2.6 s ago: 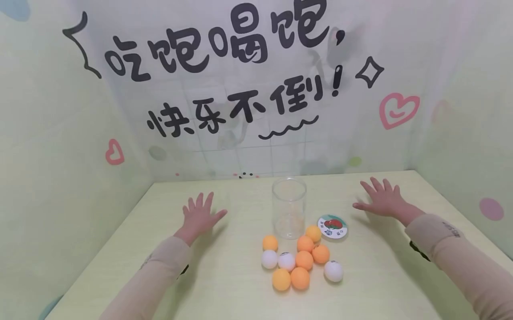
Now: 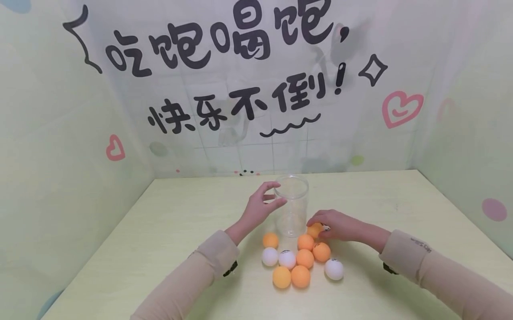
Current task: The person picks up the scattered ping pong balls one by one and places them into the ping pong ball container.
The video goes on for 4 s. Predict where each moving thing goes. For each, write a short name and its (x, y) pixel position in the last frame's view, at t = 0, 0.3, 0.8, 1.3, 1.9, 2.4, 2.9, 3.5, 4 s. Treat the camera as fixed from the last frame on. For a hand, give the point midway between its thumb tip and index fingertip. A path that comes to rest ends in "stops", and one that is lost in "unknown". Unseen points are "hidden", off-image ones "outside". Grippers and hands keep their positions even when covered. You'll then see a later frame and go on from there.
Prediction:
yellow-orange ping pong ball: (315, 230) (318, 223) (324, 206) (324, 187) (316, 176) (303, 177) (295, 182) (298, 223) (298, 223)
right hand: (305, 232) (309, 226) (314, 210) (315, 191) (306, 180) (292, 181) (287, 184) (298, 180) (310, 227)

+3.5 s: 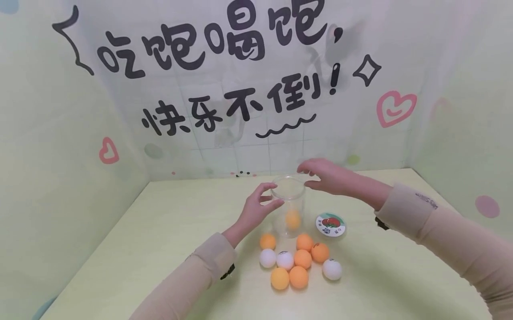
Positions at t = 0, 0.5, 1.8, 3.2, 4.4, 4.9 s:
orange ping pong ball: (320, 252) (320, 252) (322, 251) (325, 215) (307, 182) (297, 177)
right hand: (295, 181) (307, 228) (312, 248) (315, 216) (298, 182) (287, 176)

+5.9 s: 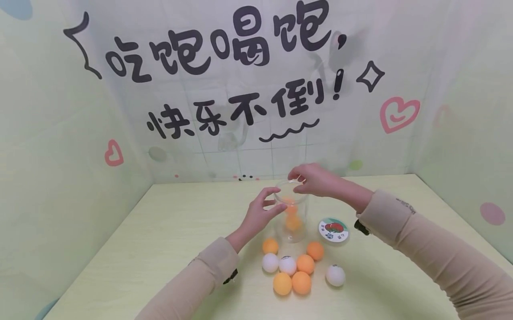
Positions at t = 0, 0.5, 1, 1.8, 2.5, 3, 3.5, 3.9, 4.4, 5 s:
orange ping pong ball: (315, 251) (315, 251) (315, 251) (317, 251) (316, 250) (314, 251) (317, 242) (320, 227) (322, 208) (316, 190)
right hand: (285, 185) (298, 192) (307, 223) (307, 248) (306, 252) (306, 253) (309, 243) (311, 230) (313, 214) (307, 195)

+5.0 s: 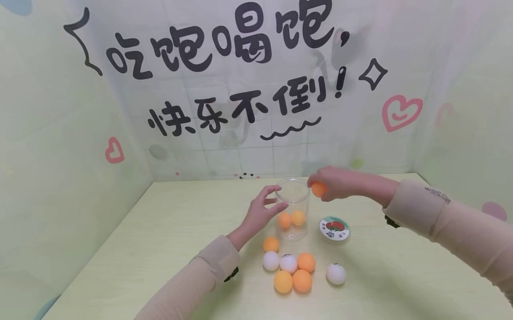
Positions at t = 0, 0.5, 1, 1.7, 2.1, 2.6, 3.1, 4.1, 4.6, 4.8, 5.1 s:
orange ping pong ball: (318, 188) (306, 179) (297, 183) (291, 212) stops
right hand: (309, 193) (296, 182) (286, 184) (290, 182) (303, 190) (315, 216) (323, 232) (323, 270) stops

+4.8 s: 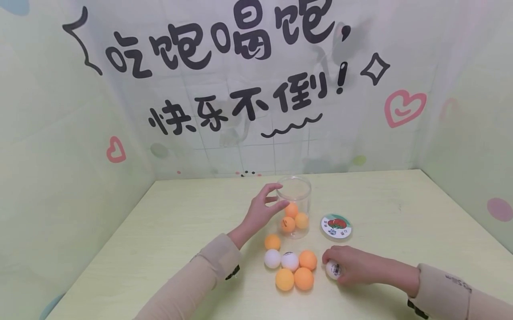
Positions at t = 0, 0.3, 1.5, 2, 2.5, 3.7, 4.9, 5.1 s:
white ping pong ball: (333, 270) (333, 269) (335, 239) (328, 224) (321, 200) (302, 180) (298, 216) (298, 216)
right hand: (324, 272) (324, 271) (324, 243) (317, 227) (308, 206) (291, 182) (298, 203) (299, 212)

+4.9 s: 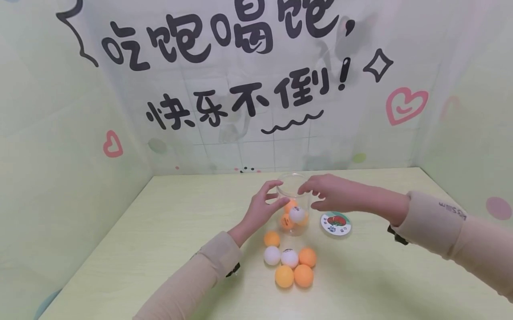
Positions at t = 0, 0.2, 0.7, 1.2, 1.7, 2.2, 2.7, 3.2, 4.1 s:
orange ping pong ball: (307, 257) (307, 257) (307, 257) (307, 257) (307, 261) (304, 262) (310, 252) (313, 245) (321, 221)
right hand: (298, 201) (299, 210) (301, 232) (298, 250) (295, 259) (294, 261) (299, 254) (303, 246) (311, 226)

